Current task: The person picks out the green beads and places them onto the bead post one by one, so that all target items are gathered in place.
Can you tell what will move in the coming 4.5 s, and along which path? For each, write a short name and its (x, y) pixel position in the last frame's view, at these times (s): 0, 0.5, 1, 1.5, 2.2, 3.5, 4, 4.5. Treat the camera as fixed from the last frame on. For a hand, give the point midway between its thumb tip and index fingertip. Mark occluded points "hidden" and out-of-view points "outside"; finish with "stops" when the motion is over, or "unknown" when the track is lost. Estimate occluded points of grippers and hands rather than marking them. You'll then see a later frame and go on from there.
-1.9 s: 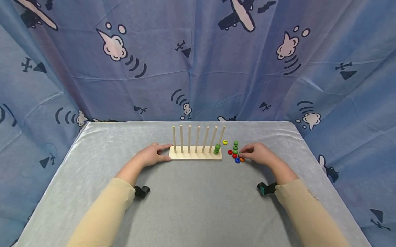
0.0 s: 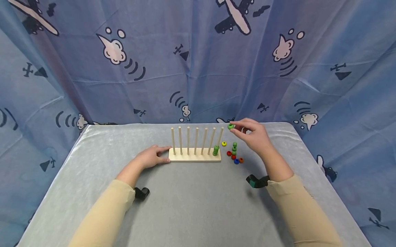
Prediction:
green bead: (231, 126) (224, 127) (223, 126) (222, 127) (222, 127) (220, 134) (218, 141) (217, 145)
right hand: (237, 127) (230, 127) (229, 127) (228, 127) (228, 128) (227, 136) (225, 142) (224, 146)

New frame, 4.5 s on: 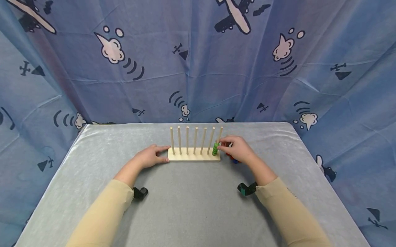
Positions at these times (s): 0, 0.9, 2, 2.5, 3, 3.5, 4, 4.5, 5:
green bead: (234, 144) (234, 144) (234, 144) (234, 142) (234, 141) (235, 137) (232, 130) (228, 128) (225, 127)
right hand: (223, 146) (237, 141) (240, 143) (240, 143) (241, 141) (240, 137) (238, 131) (234, 129) (231, 128)

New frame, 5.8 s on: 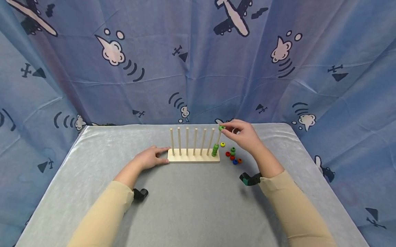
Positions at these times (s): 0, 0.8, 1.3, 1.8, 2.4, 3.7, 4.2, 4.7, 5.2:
green bead: (221, 128) (220, 132) (218, 139) (217, 142) stops
right hand: (227, 129) (226, 135) (224, 141) (223, 145) (229, 142) (239, 148) stops

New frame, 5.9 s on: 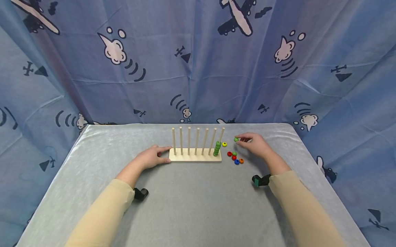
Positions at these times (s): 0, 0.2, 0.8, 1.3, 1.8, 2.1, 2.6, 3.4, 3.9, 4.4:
green bead: (236, 139) (235, 137) (230, 131) (227, 127) (225, 127) (223, 129) (222, 132) (219, 141) stops
right hand: (242, 140) (241, 138) (236, 132) (233, 128) (231, 128) (229, 130) (228, 134) (225, 143) (226, 142) (237, 146)

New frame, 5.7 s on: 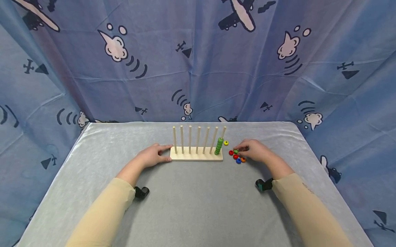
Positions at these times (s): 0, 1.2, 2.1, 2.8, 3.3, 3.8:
green bead: (236, 152) (239, 147) (235, 136) (231, 126) (226, 126) (224, 130)
right hand: (242, 152) (244, 149) (241, 137) (237, 126) (232, 127) (231, 131)

